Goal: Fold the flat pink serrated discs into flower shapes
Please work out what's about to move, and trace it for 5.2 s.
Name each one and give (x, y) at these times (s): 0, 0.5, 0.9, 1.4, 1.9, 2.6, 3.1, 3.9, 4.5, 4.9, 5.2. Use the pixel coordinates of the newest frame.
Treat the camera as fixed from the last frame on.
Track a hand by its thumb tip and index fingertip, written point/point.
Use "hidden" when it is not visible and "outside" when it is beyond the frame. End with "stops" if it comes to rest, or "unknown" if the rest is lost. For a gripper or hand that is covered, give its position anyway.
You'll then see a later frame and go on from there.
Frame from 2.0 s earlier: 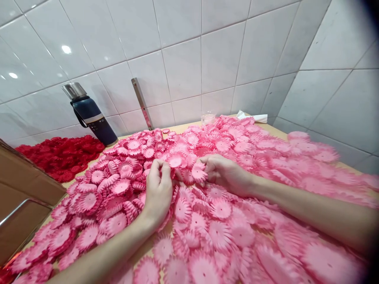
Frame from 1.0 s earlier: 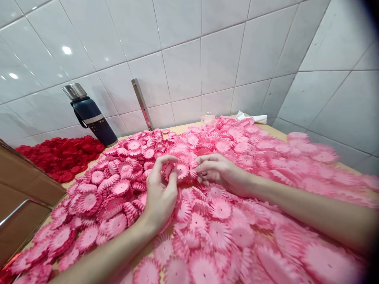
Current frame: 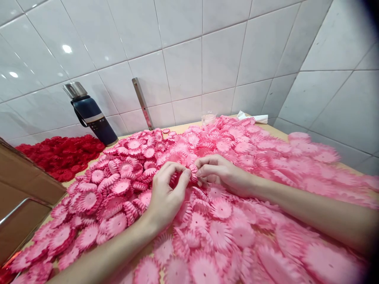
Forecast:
stack of pink serrated discs: (189, 174) (183, 175) (171, 175) (190, 177) stops
pink serrated disc: hidden (192, 164) (205, 178) hidden hidden hidden hidden hidden hidden hidden hidden
left hand: (189, 171)/(191, 178) (177, 167)/(180, 175) (165, 165)/(169, 174) (191, 173)/(192, 178) (195, 174)/(196, 182) (192, 175)/(195, 182) (194, 174)/(195, 183) (192, 173)/(193, 183) (192, 175)/(195, 182) stops
right hand: (197, 175)/(200, 178) (201, 174)/(209, 175) (211, 175)/(219, 175) (195, 174)/(197, 174) (197, 174)/(198, 175) (198, 176)/(197, 176) (197, 176)/(198, 175) stops

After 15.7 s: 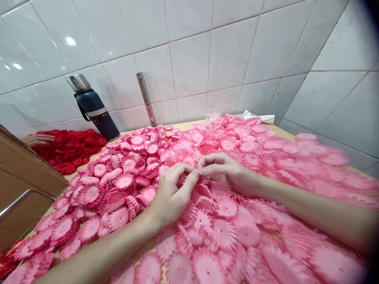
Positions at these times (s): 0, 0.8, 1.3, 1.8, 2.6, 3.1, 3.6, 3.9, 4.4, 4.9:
stack of pink serrated discs: (195, 177) (194, 174) (188, 169) (192, 172) (194, 173) stops
left hand: (198, 172)/(201, 183) (194, 168)/(197, 176) (185, 164)/(188, 174) (193, 167)/(196, 175) (195, 168)/(199, 176) (194, 168)/(198, 177) (192, 167)/(193, 179) (196, 168)/(199, 178) (195, 168)/(198, 180) (197, 170)/(199, 182)

